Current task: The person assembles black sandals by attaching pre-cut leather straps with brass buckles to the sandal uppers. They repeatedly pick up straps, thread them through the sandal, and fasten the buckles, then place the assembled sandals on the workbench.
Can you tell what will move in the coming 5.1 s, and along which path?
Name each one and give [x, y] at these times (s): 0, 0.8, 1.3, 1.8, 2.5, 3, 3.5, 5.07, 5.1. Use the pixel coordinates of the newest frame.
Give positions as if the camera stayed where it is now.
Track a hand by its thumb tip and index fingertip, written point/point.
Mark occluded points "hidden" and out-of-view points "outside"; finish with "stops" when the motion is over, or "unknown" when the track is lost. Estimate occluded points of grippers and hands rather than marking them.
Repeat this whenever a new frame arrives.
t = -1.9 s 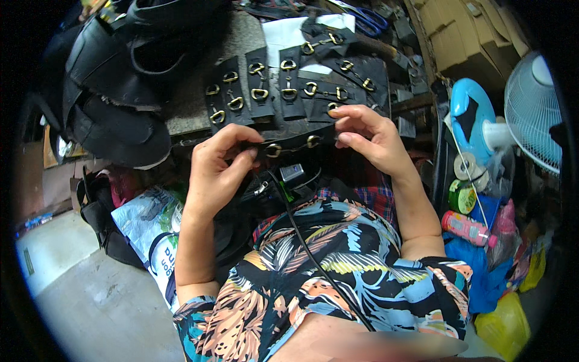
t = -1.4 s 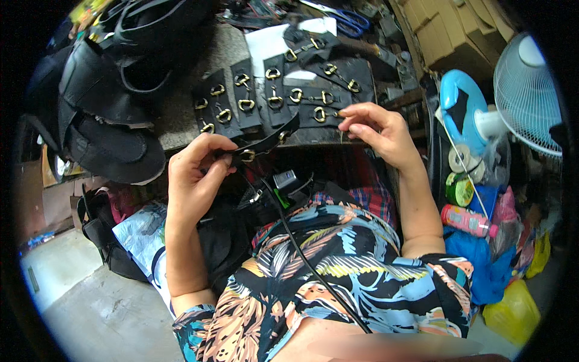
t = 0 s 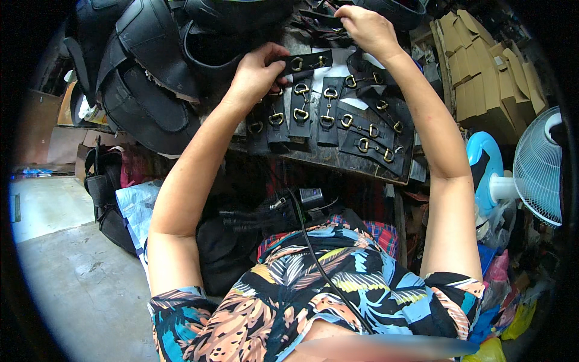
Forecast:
black leather strap with brass buckle: [308, 62] [307, 78] [308, 77] [308, 77] [308, 77] [308, 77] [308, 77] [286, 83] [286, 76]
black leather strap with brass buckle: hidden hidden hidden hidden [304, 89] [307, 102] [319, 106] [295, 62] [296, 59]
bunch of black leather straps: [320, 25] [339, 23] [325, 22] [334, 16] [340, 18] stops
left hand: [284, 64]/[288, 55] [276, 75]/[276, 62] [304, 52]/[310, 43] [315, 31]/[321, 25] [298, 89]/[307, 88] [287, 79]/[302, 88] [283, 109]/[294, 101] [263, 88]/[269, 78] [264, 89]/[270, 79]
right hand: [341, 17]/[336, 11] [369, 9]/[364, 2] [355, 35]/[351, 9] [353, 35]/[348, 24] [361, 52]/[336, 39] [341, 87]/[333, 63] [354, 91]/[344, 67] [310, 85]/[295, 51] [308, 79]/[294, 48]

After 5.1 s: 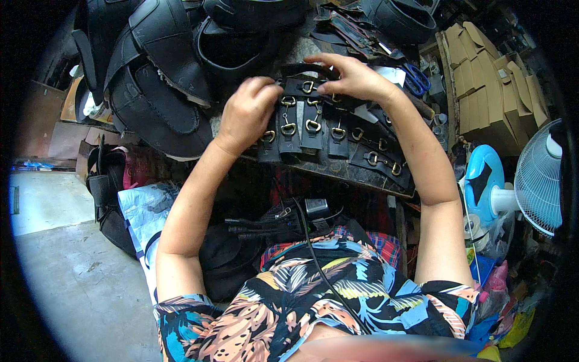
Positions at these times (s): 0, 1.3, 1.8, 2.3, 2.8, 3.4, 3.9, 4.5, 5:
black leather strap with brass buckle: [298, 87] [314, 53] stops
black leather strap with brass buckle: [306, 70] [314, 51] hidden hidden hidden hidden hidden hidden hidden
black leather strap with brass buckle: hidden hidden hidden [371, 44] [408, 42] [386, 60] [358, 100] [337, 91] [347, 108]
left hand: [274, 98]/[280, 89] [287, 102]/[279, 74] [284, 103]/[276, 77] [329, 91]/[342, 72] [367, 84]/[363, 61] [369, 74]/[354, 69] [351, 87]/[344, 84] [320, 83]/[318, 80] [302, 86]/[306, 85]
right hand: [318, 91]/[304, 58] [321, 62]/[320, 44] [389, 55]/[382, 39] [375, 48]/[376, 41] [423, 38]/[419, 36] [395, 48]/[390, 49] [358, 75]/[351, 64] [368, 98]/[362, 75] [370, 120]/[362, 87]

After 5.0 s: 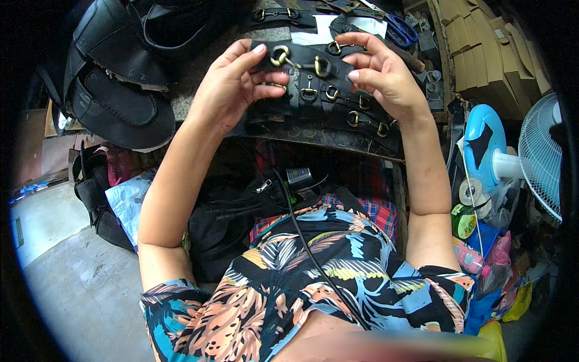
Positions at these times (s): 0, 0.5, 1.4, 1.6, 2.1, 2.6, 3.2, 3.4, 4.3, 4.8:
black leather strap with brass buckle: [301, 61] [332, 129] [305, 67] [302, 73] stops
black leather strap with brass buckle: hidden hidden hidden hidden outside [349, 14] [318, 66] [314, 76] [426, 79] [434, 88]
left hand: [264, 48]/[270, 46] [290, 139]/[291, 127] [312, 123]/[312, 114] [304, 118]/[306, 109] [304, 120]/[311, 108] [316, 93]/[321, 74] [308, 60]/[296, 37] [308, 70]/[301, 42] [233, 128]/[235, 105] [218, 102]/[218, 85]
right hand: [349, 75]/[337, 41] [372, 124]/[360, 110] [306, 45]/[298, 36] [345, 12]/[339, 5] outside [373, 18]/outside [337, 89]/[322, 41] [349, 54]/[346, 17] [470, 77]/[469, 68] [469, 93]/[475, 73]

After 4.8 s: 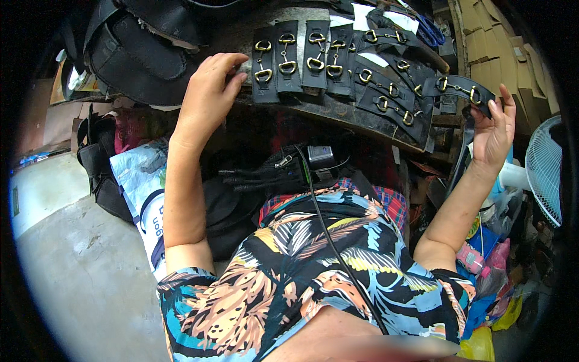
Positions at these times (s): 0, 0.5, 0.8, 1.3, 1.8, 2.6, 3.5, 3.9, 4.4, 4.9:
black leather strap with brass buckle: [459, 90] [266, 61] [250, 45] [255, 51] hidden hidden [244, 45] stops
black leather strap with brass buckle: hidden hidden hidden outside outside [347, 8] [326, 56] [321, 53] [354, 46] [453, 45]
black leather strap with brass buckle: [263, 61] [263, 58] [262, 57] [262, 55] hidden hidden hidden hidden [254, 52] [254, 52]
left hand: [243, 71]/[245, 54] [265, 73]/[252, 38] [268, 76]/[258, 50] [262, 75]/[253, 46] [251, 66]/[251, 45] [253, 63]/[260, 49] [302, 66]/[308, 42] [284, 46]/[297, 40] [301, 82]/[309, 60] [255, 74]/[263, 58]
right hand: [491, 101]/[498, 83] [271, 21]/[258, 6] [254, 26]/[243, 17] [401, 10]/outside outside [360, 18]/[352, 7] [357, 36]/[339, 24] [369, 19]/[346, 10] [385, 22]/outside [488, 51]/[491, 31]

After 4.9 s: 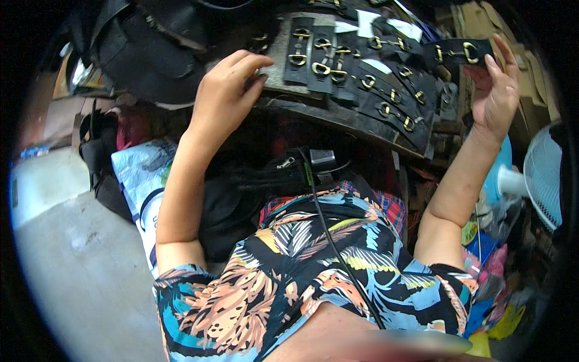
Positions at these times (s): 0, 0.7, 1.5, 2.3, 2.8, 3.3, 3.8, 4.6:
black leather strap with brass buckle: [455, 52] [480, 106] [470, 83] [401, 12] [387, 19] stops
black leather strap with brass buckle: hidden hidden hidden hidden outside outside [353, 51] [349, 115]
left hand: [260, 77]/[268, 61] [294, 91]/[305, 81] [328, 85]/[342, 73] [325, 87]/[333, 71] [330, 88]/[337, 73] [332, 42]/[335, 16] [311, 41]/[323, 37] [301, 114]/[312, 101]
right hand: [489, 59]/[492, 38] [500, 115]/[506, 91] [492, 90]/[498, 72] [422, 17]/outside outside outside [400, 37]/[379, 28] [373, 118]/[369, 108]

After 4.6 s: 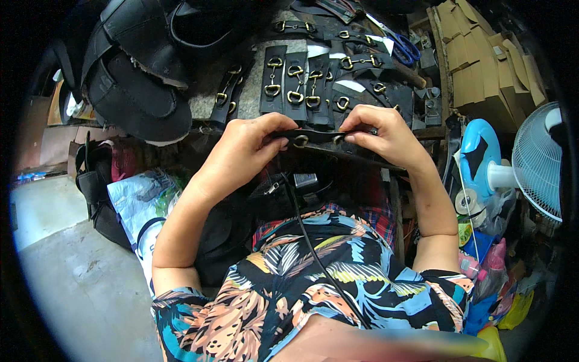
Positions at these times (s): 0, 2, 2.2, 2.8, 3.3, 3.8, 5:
black leather strap with brass buckle: [319, 139] [294, 83] stops
black leather strap with brass buckle: hidden [327, 2] [327, 1] [311, 91] [309, 111] [320, 118] [332, 149]
left hand: [280, 141]/[290, 128] [291, 128]/[303, 103] [290, 131]/[302, 106] [304, 88]/[303, 77] [302, 104]/[302, 98] [301, 138]/[306, 126] [294, 165]/[305, 147]
right hand: [350, 138]/[345, 129] [332, 15]/[330, 1] [340, 12]/[333, 3] [317, 106]/[316, 95] [341, 78]/[331, 56] [350, 94]/[349, 76] [369, 122]/[361, 116]

